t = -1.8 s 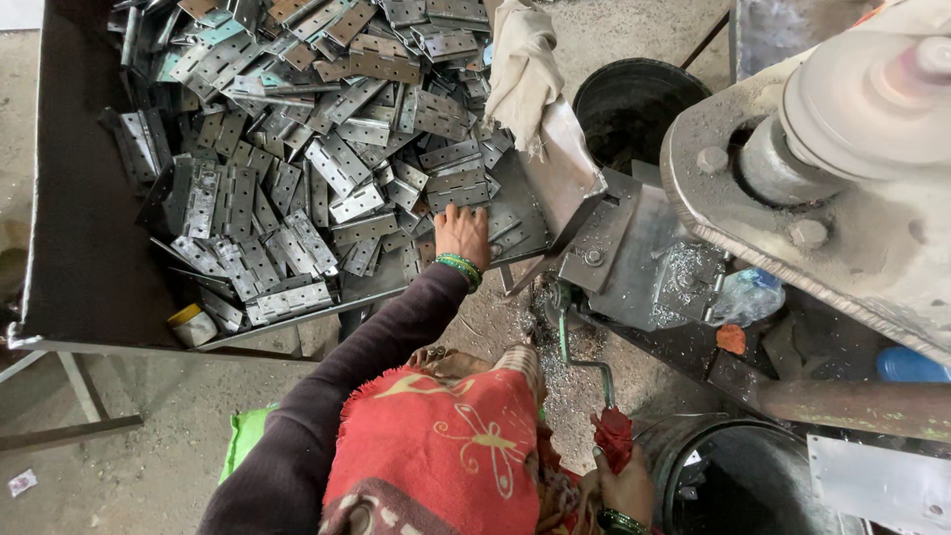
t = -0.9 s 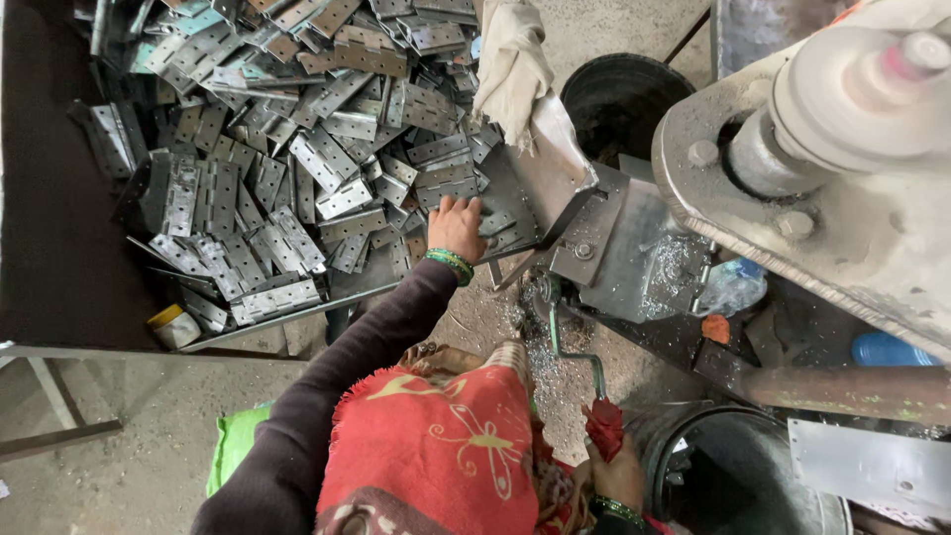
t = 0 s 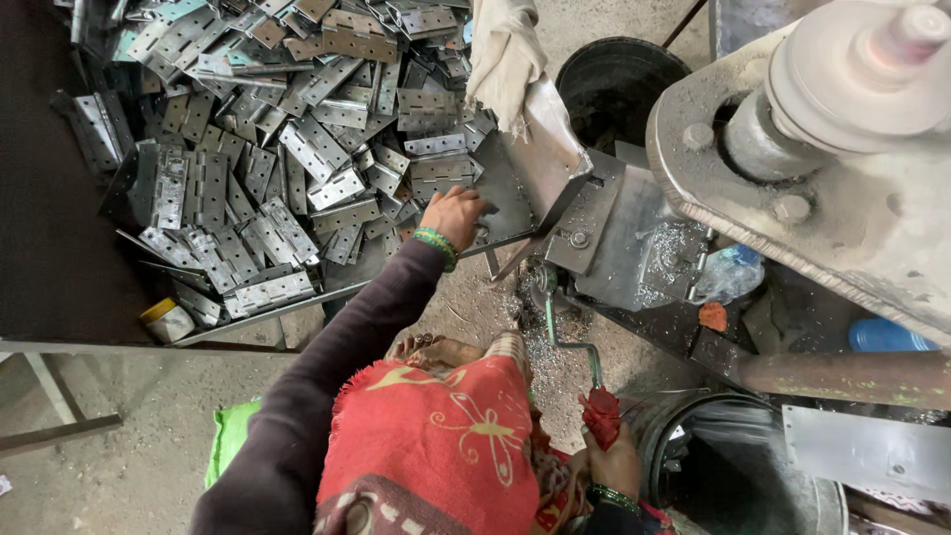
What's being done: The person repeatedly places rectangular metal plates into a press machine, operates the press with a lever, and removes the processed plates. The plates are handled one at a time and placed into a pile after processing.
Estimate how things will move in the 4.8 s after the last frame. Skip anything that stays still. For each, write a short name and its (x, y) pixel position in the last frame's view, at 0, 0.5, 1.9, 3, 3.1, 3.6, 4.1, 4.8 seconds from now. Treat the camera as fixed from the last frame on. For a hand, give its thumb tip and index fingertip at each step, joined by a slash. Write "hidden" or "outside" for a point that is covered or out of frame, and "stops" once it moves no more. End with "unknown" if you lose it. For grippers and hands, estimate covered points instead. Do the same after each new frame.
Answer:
bent metal lever with red cloth grip: (591, 349) (591, 348) (592, 350) (611, 341) (604, 350) (610, 345) stops
steel hinge plate with holes: (475, 223) (451, 210) (509, 232) (621, 264) (623, 261) (615, 256) stops
left hand: (475, 221)/(491, 211) (460, 246)/(456, 210) (506, 245)/(497, 235) (608, 278)/(616, 255) (607, 277)/(618, 248) (613, 291)/(617, 245) (600, 294)/(607, 266) (605, 291)/(608, 266)
right hand: (585, 429)/(610, 422) (584, 430)/(609, 417) (584, 429)/(606, 418) (621, 423)/(659, 412) (599, 420)/(645, 405) (616, 429)/(658, 433) (617, 442)/(652, 434) (620, 436)/(657, 427)

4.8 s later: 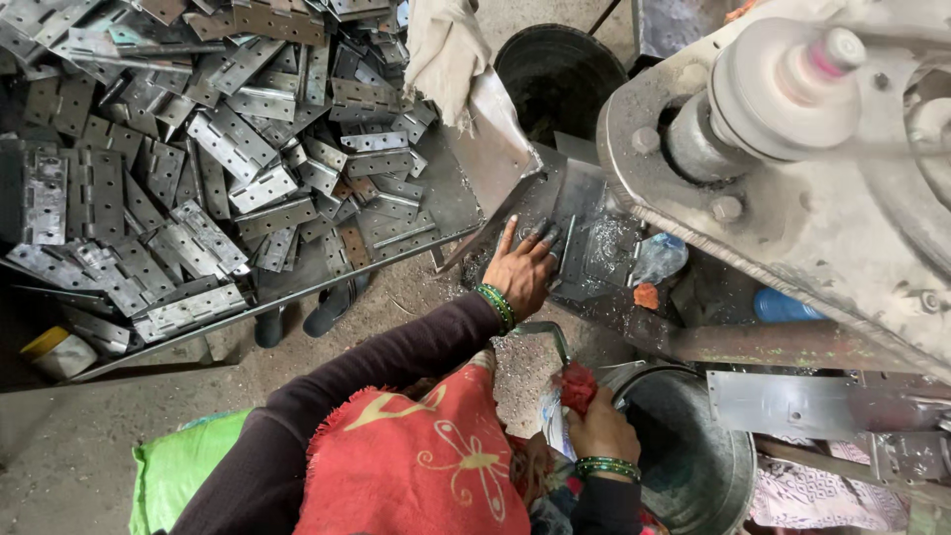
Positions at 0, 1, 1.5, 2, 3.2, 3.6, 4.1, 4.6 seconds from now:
steel hinge plate with holes: (559, 247) (565, 233) (567, 219) (569, 201) (583, 250) (571, 259) (557, 250) (557, 245)
left hand: (551, 281)/(551, 257) (551, 261)/(558, 237) (554, 240)/(564, 221) (559, 227)/(566, 212) (581, 269)/(581, 249) (563, 293)/(564, 242) (546, 271)/(555, 239) (542, 273)/(554, 244)
right hand: (569, 415)/(600, 403) (544, 411)/(575, 403) (538, 411)/(571, 398) (542, 417)/(575, 403) (535, 405)/(564, 391) (538, 406)/(571, 386) (538, 409)/(570, 401) (539, 417)/(572, 405)

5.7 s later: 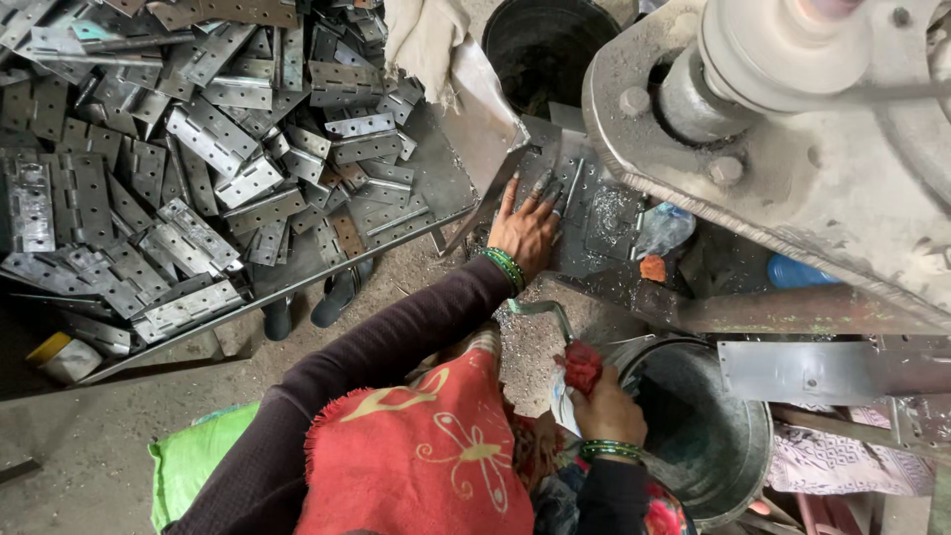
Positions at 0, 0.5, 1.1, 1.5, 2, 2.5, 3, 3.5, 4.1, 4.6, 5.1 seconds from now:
steel hinge plate with holes: (566, 190) (562, 190) (566, 187) (569, 177) (541, 214) hidden hidden hidden hidden hidden hidden
steel hinge plate with holes: (386, 183) (386, 183) (386, 183) (386, 183) (386, 183) (386, 174) (393, 143) (538, 238) (553, 241) (556, 219) (557, 215)
left hand: (543, 235)/(554, 212) (544, 243)/(544, 225) (545, 243)/(548, 225) (548, 236)/(552, 216) (545, 230)/(563, 206) (385, 187)/(401, 163) (405, 160)/(407, 162) (527, 238)/(538, 215) (532, 265)/(543, 232) (566, 258)/(557, 217) (548, 257)/(549, 230)
right hand: (571, 396)/(604, 380) (566, 396)/(598, 382) (563, 396)/(594, 377) (543, 394)/(574, 384) (548, 389)/(574, 380) (543, 387)/(569, 373) (544, 390)/(570, 375) (543, 388)/(565, 378) (546, 386)/(570, 369) (544, 384)/(581, 380) (553, 387)/(587, 376)

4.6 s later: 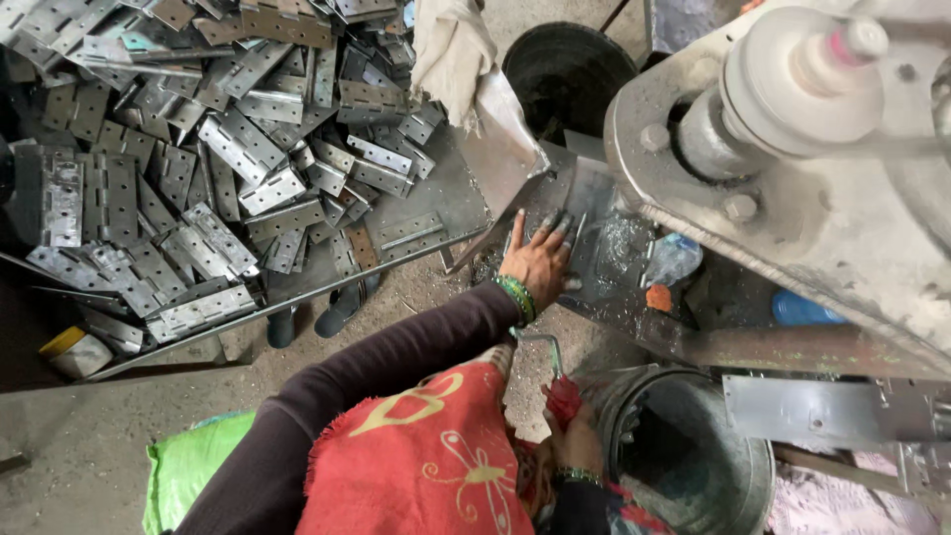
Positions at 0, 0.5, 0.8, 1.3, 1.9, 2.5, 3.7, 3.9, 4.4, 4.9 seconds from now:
steel hinge plate with holes: (568, 245) (570, 242) (567, 243) (575, 231) (574, 231) (578, 213) (573, 307) (588, 305) (581, 262) (569, 245)
left hand: (574, 283)/(568, 243) (557, 281)/(559, 255) (556, 278)/(558, 254) (571, 264)/(570, 238) (557, 261)/(567, 237) (561, 247)/(573, 221) (535, 306)/(554, 294) (581, 304)/(596, 294) (573, 295)/(578, 266) (563, 281)/(562, 249)

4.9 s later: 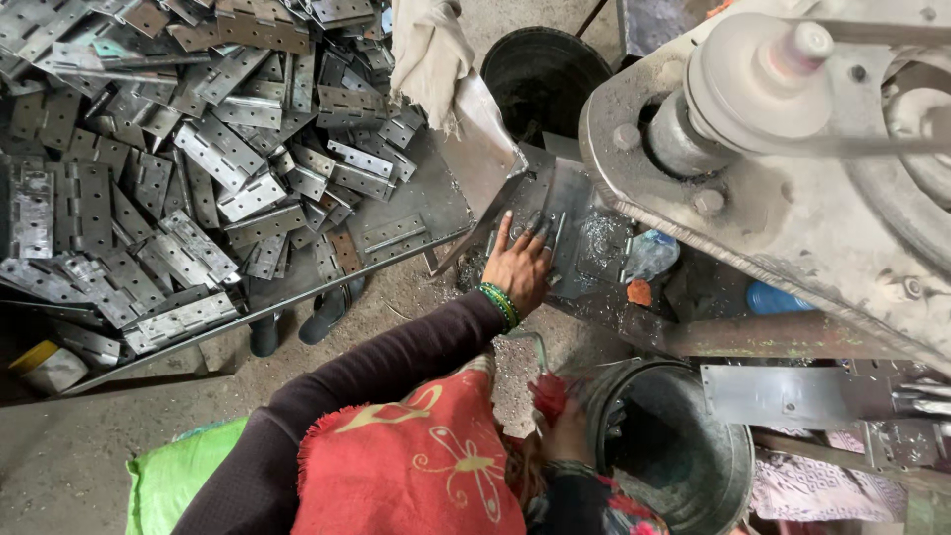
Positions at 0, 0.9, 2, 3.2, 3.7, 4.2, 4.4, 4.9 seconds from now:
steel hinge plate with holes: (550, 245) (554, 230) (561, 201) hidden hidden hidden hidden hidden
steel hinge plate with holes: (395, 238) (395, 238) (395, 238) (434, 233) (384, 211) (407, 212) (410, 211) (386, 215)
left hand: (545, 281)/(543, 249) (541, 274)/(546, 246) (544, 258)/(546, 232) (432, 245)/(441, 229) (389, 213)/(395, 190) (388, 203)/(390, 176) (404, 216)/(416, 187) (381, 196)/(385, 188)

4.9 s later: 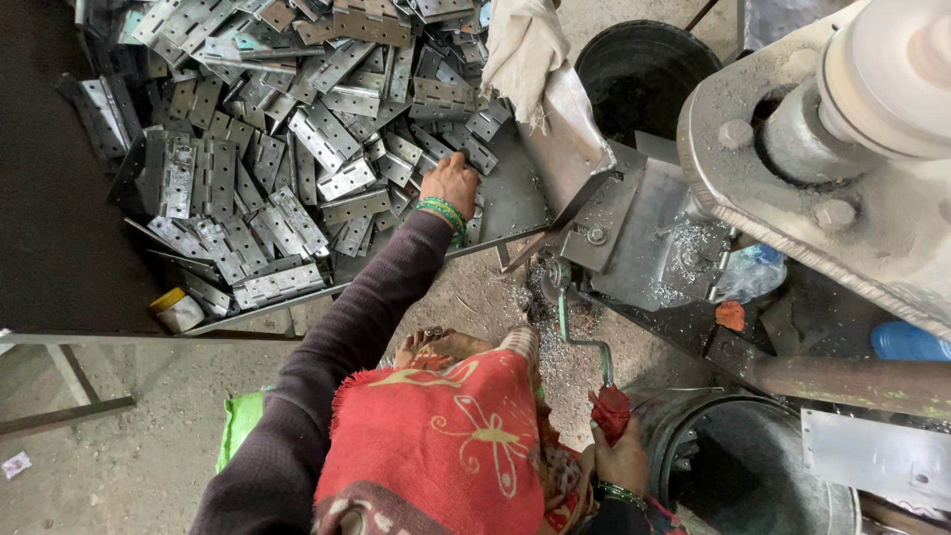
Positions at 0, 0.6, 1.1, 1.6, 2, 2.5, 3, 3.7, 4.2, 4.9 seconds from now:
bent metal lever with red cloth grip: (605, 346) (603, 347) (605, 348) (609, 348) (612, 349) (622, 342) stops
steel hinge plate with holes: (468, 208) (481, 219) (604, 277) (622, 271) (633, 244) (629, 250) (631, 251) (635, 249) (637, 242) (644, 222)
left hand: (465, 190)/(470, 183) (481, 215)/(470, 204) (584, 287)/(584, 277) (605, 299)/(611, 274) (621, 274)/(626, 253) (618, 289)/(622, 266) (620, 288)/(624, 265) (615, 280)/(623, 261) (622, 271)/(630, 252) (616, 258)/(635, 234)
right hand: (594, 426)/(625, 416) (593, 428)/(621, 422) (594, 425)/(624, 416) (597, 424)/(647, 409) (605, 423)/(649, 429) (623, 424)/(672, 425) (631, 435)/(670, 431) (625, 439)/(666, 424) stops

